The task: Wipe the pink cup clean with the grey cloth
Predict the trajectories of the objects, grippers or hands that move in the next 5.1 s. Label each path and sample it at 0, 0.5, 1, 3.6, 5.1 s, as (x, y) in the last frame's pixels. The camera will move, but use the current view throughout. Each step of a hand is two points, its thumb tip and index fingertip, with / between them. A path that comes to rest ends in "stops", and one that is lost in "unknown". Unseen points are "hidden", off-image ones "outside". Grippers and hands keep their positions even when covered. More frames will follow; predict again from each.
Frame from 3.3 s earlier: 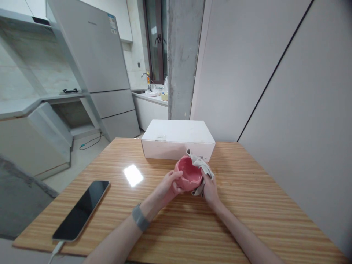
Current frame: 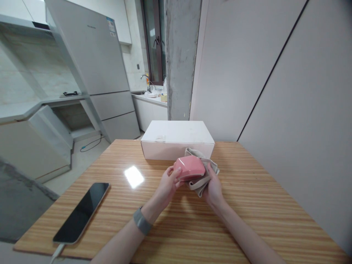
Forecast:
pink faceted cup: (190, 169) (191, 169) (190, 173) (193, 176) (197, 170)
grey cloth: (205, 170) (207, 167) hidden (205, 167) (213, 166)
left hand: (181, 168)/(180, 167) (176, 166)/(178, 165) (183, 171)/(183, 164) (187, 175)/(189, 168) (183, 170)/(186, 168)

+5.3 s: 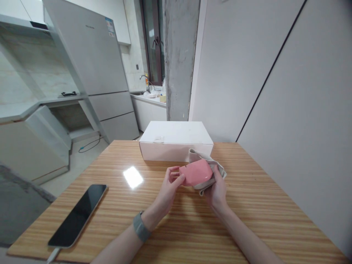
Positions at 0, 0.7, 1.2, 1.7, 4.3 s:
pink faceted cup: (196, 173) (189, 175) (190, 181) (183, 176) (183, 175)
grey cloth: (211, 168) (205, 171) (210, 170) (198, 171) (196, 176)
left hand: (183, 174)/(181, 168) (182, 172)/(180, 165) (185, 178)/(191, 174) (174, 166)/(189, 171) (179, 169)/(186, 169)
right hand: (215, 164)/(205, 161) (204, 170)/(202, 166) (218, 161)/(208, 159) (197, 169)/(195, 166) (191, 180)/(191, 165)

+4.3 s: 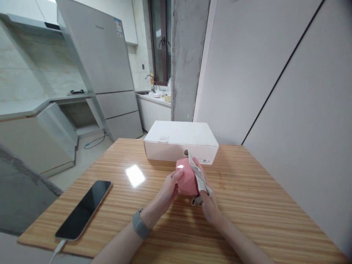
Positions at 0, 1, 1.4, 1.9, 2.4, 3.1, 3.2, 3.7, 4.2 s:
pink faceted cup: (186, 177) (191, 178) (188, 174) (185, 174) (185, 171) (181, 168) (184, 170) (201, 179) (235, 184)
grey cloth: (200, 178) (203, 173) (201, 177) (199, 179) (203, 182) (253, 229) (254, 228) (264, 240) (264, 240)
left hand: (183, 170)/(190, 170) (199, 192)/(184, 162) (196, 187)/(178, 161) (190, 177)/(179, 162) (191, 184)/(172, 154) (185, 173)/(168, 155) (188, 177)/(171, 156) (207, 193)/(189, 158) (248, 197)/(226, 162)
right hand: (196, 182)/(195, 166) (201, 166)/(192, 167) (201, 168)/(192, 167) (199, 169)/(192, 167) (204, 167)/(196, 165) (249, 211)/(239, 209) (254, 210)/(246, 206) (279, 218)/(275, 206) (278, 223)/(269, 218)

